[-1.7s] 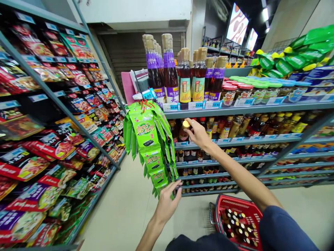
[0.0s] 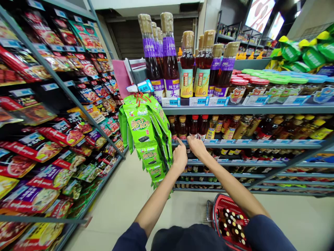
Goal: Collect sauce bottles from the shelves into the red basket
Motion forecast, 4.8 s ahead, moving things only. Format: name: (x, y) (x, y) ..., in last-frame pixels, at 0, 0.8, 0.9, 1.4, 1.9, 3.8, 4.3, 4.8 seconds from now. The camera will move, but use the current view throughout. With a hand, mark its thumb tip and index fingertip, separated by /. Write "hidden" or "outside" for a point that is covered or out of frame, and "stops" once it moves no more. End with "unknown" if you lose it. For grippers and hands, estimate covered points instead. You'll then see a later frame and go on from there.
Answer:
left hand: (182, 150)/(177, 138) (176, 121)/(174, 119) (176, 120)/(176, 121) (178, 121)/(176, 120) (179, 120)/(179, 121) (220, 243)/(219, 250) outside (204, 248)/outside
right hand: (190, 142)/(188, 140) (184, 121)/(184, 123) (183, 121)/(183, 123) (186, 121)/(185, 122) (187, 121)/(186, 123) (244, 248)/(246, 250) unknown

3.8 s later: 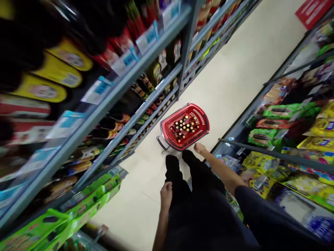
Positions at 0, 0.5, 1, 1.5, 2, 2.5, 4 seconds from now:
dark bottle with red cap and red-yellow label: hidden hidden hidden (188, 154) hidden hidden outside
left hand: (173, 181)/(176, 182) (169, 183)/(170, 184) (171, 179)/(171, 179) (174, 169)/(172, 164) unknown

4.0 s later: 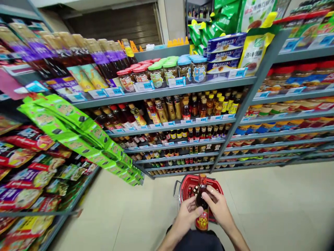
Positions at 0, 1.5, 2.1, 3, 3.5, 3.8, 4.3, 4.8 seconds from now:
dark bottle with red cap and red-yellow label: (202, 204) (172, 202) (173, 205) (171, 201) (170, 196) (174, 191) (179, 186) (183, 184)
left hand: (205, 209)/(206, 195) (171, 206)/(177, 195) (172, 209)/(178, 196) (167, 199)/(176, 199) (168, 197)/(174, 189) (172, 193)/(176, 187) (177, 187)/(179, 184) (180, 184)/(184, 181)
right hand: (203, 192)/(200, 187) (172, 191)/(176, 186) (173, 193)/(176, 187) (169, 189)/(171, 185) (168, 188)/(170, 183) (173, 186)/(175, 185) (177, 184)/(178, 182) (183, 182)/(184, 178)

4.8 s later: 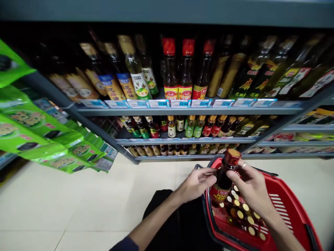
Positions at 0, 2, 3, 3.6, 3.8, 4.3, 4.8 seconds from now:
dark bottle with red cap and red-yellow label: (224, 179) (309, 55) (232, 71) (224, 75) (223, 75) (218, 77) (218, 77)
left hand: (218, 178)/(222, 170) outside/(304, 68) (245, 48)/(249, 42) (228, 56)/(237, 45) (226, 53)/(233, 46) (219, 51)/(205, 51) (213, 49)/(208, 56)
right hand: (226, 172)/(224, 161) outside/(300, 32) (231, 68)/(230, 71) (219, 76)/(221, 67) (218, 78)/(220, 66) stops

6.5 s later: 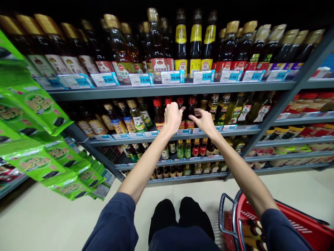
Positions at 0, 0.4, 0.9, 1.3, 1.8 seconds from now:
left hand: (184, 108)/(180, 111) (184, 108)/(182, 112) (183, 107)/(180, 111) (190, 179)/(187, 178) (153, 235)/(152, 239)
right hand: (189, 116)/(192, 111) (189, 116)/(192, 111) (189, 117)/(192, 110) (256, 169)/(251, 163) (257, 232)/(261, 231)

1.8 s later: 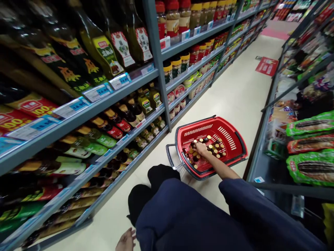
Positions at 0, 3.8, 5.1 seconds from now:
red shopping basket: (210, 147) (182, 140) (201, 127)
left hand: (129, 230)/(132, 230) outside unknown
right hand: (193, 149)/(195, 146) (173, 171)/(168, 165) unknown

